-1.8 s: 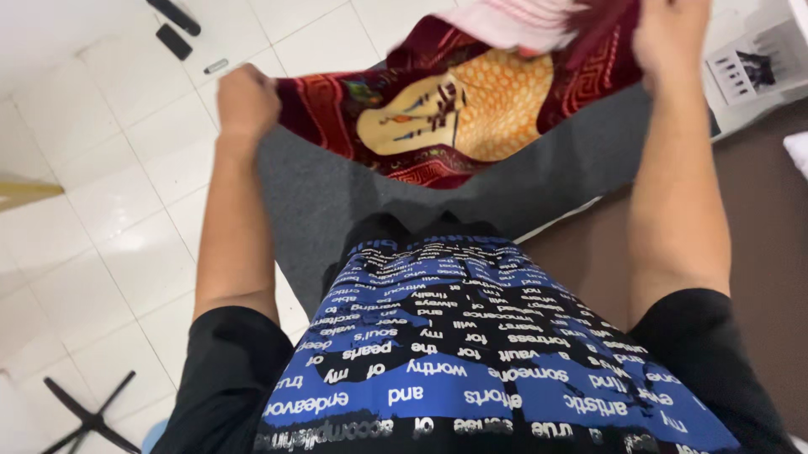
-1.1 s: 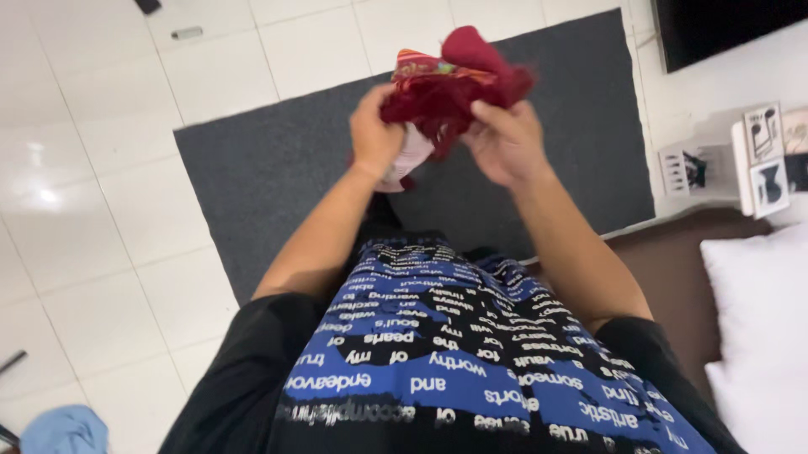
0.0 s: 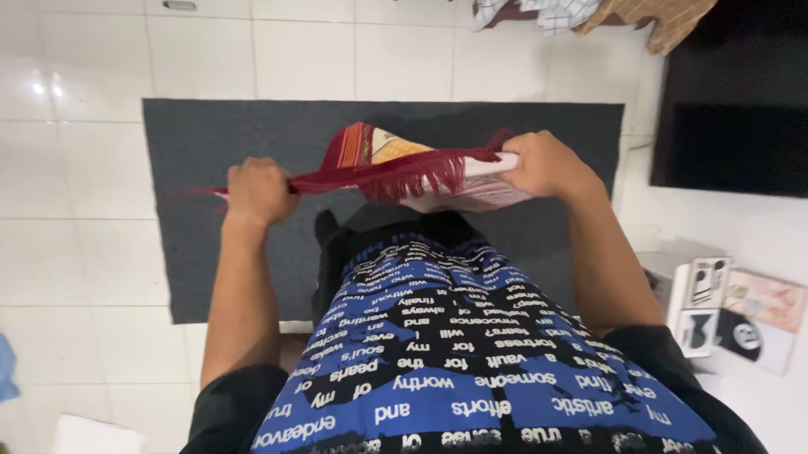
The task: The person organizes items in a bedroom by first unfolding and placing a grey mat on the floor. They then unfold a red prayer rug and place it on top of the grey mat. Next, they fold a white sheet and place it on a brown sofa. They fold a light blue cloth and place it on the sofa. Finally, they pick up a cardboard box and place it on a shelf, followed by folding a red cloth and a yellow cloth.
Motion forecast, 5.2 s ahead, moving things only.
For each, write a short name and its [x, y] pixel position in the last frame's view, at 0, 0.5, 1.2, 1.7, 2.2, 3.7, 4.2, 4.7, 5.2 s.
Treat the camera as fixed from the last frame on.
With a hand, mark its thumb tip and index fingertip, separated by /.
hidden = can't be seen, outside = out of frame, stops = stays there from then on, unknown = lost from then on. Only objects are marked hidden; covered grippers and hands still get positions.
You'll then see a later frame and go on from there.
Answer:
red prayer rug: [398, 170] [485, 124] [526, 218] [538, 201] [542, 102] [507, 219] [509, 238] [508, 195] [508, 195]
left hand: [292, 187]/[288, 184] [388, 176]/[393, 158] [480, 329]/[485, 319] [504, 210]/[503, 202] [528, 117]/[533, 106] [472, 304]/[475, 299] [466, 326]/[459, 323] [490, 340]/[482, 335] [458, 371]/[442, 357]
right hand: [502, 177]/[501, 161] [728, 132]/[747, 127] [670, 282]/[662, 269] [660, 193]/[661, 177] [790, 76]/[789, 54] [590, 284]/[584, 276] [596, 298]/[599, 297] [583, 299]/[584, 291] [588, 296]/[587, 286]

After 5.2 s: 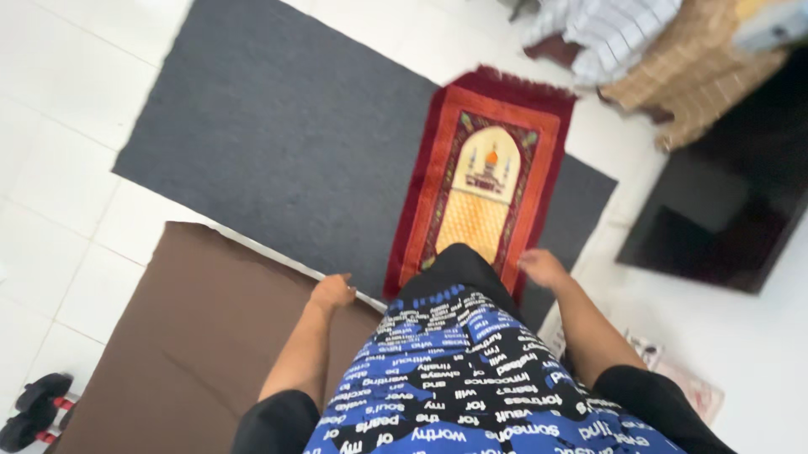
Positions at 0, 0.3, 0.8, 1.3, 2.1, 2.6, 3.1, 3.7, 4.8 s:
left hand: [356, 288]/[348, 271] [367, 281]/[357, 261] [306, 200]/[284, 186] [130, 148]/[100, 153] outside outside outside outside outside
right hand: [510, 258]/[513, 254] [485, 230]/[487, 231] [367, 142]/[361, 127] [194, 71]/[171, 52] outside outside outside outside outside

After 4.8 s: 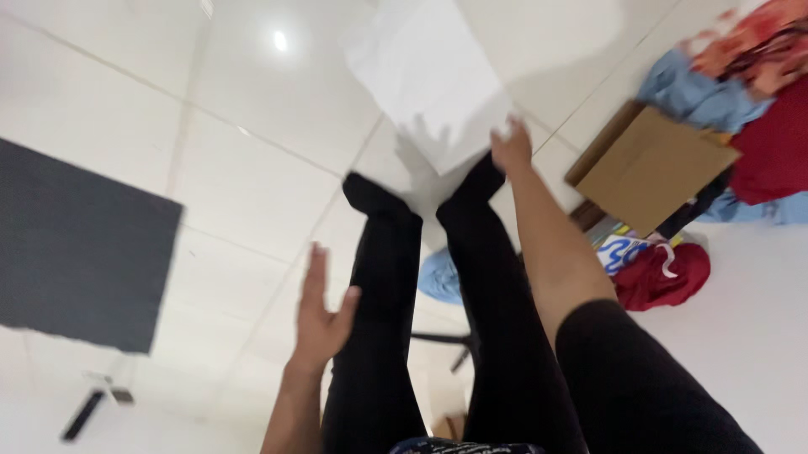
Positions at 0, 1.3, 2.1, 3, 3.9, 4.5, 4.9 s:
white sheet: [429, 78] [241, 311] outside outside outside outside outside
left hand: [355, 289]/[322, 251] outside outside outside unknown
right hand: [491, 127]/[511, 110] outside outside unknown

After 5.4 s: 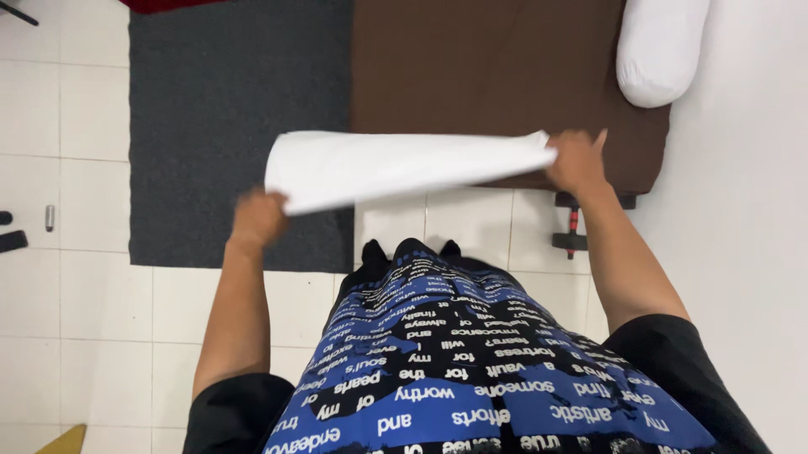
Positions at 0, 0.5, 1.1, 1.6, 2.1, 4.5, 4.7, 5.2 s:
white sheet: [410, 164] [336, 136] outside outside outside outside outside outside
left hand: [287, 214]/[286, 203] [186, 150]/[197, 143] outside outside outside outside outside outside
right hand: [545, 163]/[545, 152] [473, 84]/[478, 79] outside outside outside outside outside outside

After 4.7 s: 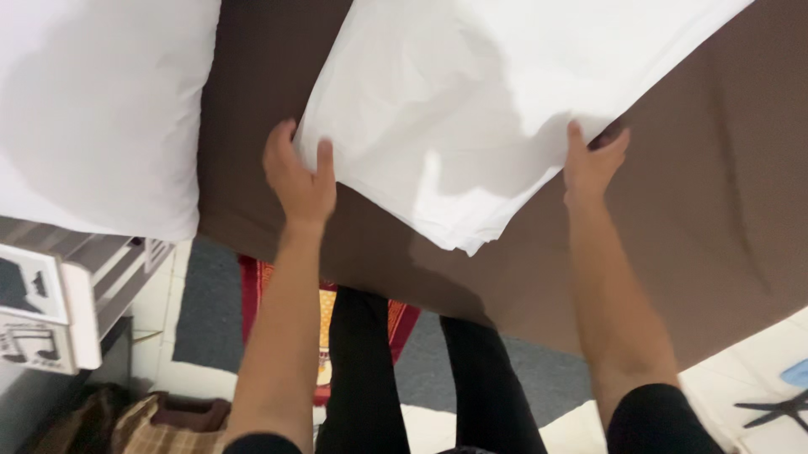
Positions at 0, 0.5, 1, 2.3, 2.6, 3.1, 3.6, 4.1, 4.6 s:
white sheet: [480, 88] [473, 85] [532, 27] [532, 27] [532, 27] hidden hidden hidden hidden
left hand: [331, 143]/[295, 123] [325, 111]/[305, 119] [302, 243]/[261, 208] outside outside outside outside outside outside
right hand: [574, 127]/[624, 129] [611, 87]/[632, 74] [500, 305]/[514, 282] outside outside outside outside outside outside

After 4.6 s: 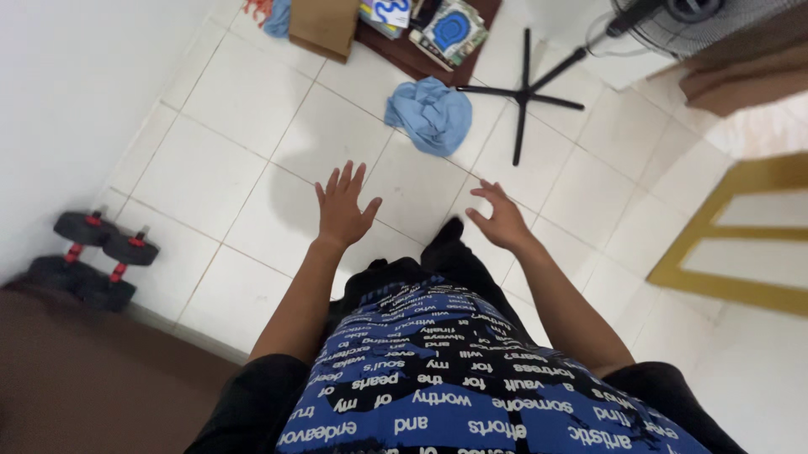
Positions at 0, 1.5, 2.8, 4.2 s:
light blue cloth: [429, 115] [415, 140] [298, 133] [370, 260]
left hand: [378, 202]/[361, 166] [427, 160]/[411, 155] [353, 232]/[334, 226] [441, 360]/[440, 352]
right hand: [468, 212]/[472, 193] [411, 140]/[412, 138] outside [253, 196]/[255, 197]

